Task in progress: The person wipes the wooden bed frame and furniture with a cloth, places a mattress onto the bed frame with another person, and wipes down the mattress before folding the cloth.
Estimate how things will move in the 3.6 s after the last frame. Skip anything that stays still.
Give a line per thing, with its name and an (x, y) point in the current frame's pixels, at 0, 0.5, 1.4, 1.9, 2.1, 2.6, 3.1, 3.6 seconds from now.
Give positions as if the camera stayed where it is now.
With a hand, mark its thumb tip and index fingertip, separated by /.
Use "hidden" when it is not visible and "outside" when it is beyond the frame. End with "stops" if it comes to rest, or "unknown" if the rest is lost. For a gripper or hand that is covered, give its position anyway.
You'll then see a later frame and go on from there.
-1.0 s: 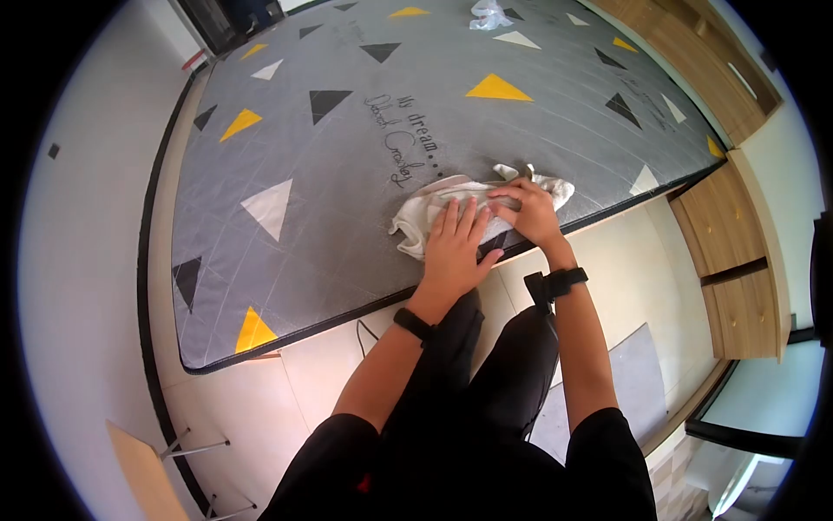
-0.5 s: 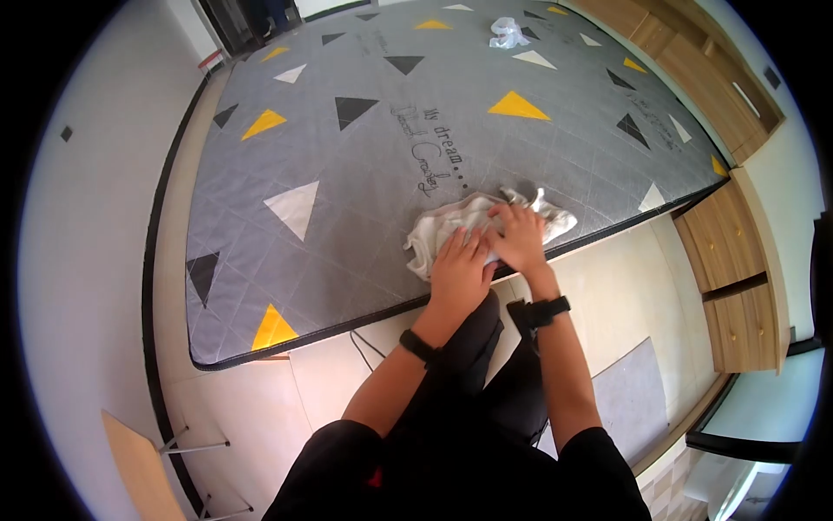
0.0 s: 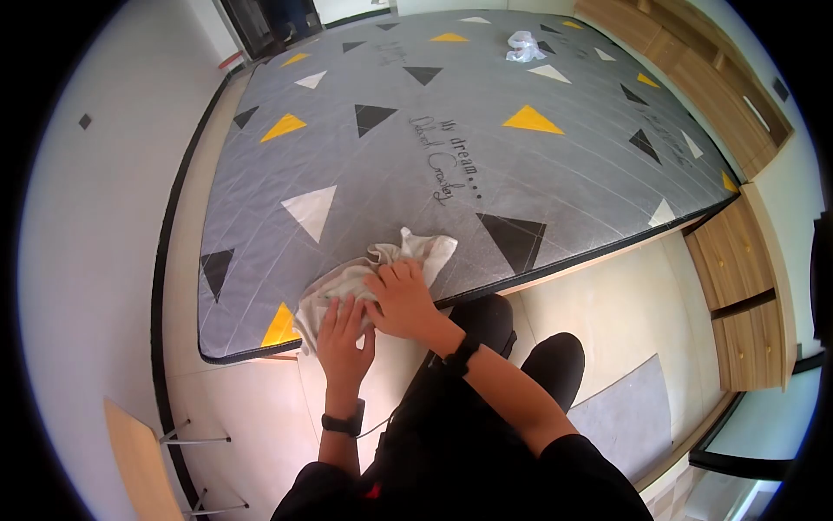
white striped cloth: (368, 281) (431, 261) (457, 267) (463, 269) (465, 263) (456, 303) (453, 252) (480, 226)
left hand: (370, 316)/(366, 294) (445, 286)/(447, 258) (364, 302)/(355, 283) (436, 260)/(430, 232) (464, 260)/(452, 242) (432, 342)/(422, 330) (451, 272)/(433, 241) (489, 257)/(475, 227)
right hand: (373, 296)/(374, 277) (456, 271)/(461, 260) (491, 310)/(516, 274) (486, 296)/(481, 270) (488, 294)/(483, 277) (484, 310)/(476, 301) (472, 250)/(487, 222) (495, 241)/(499, 218)

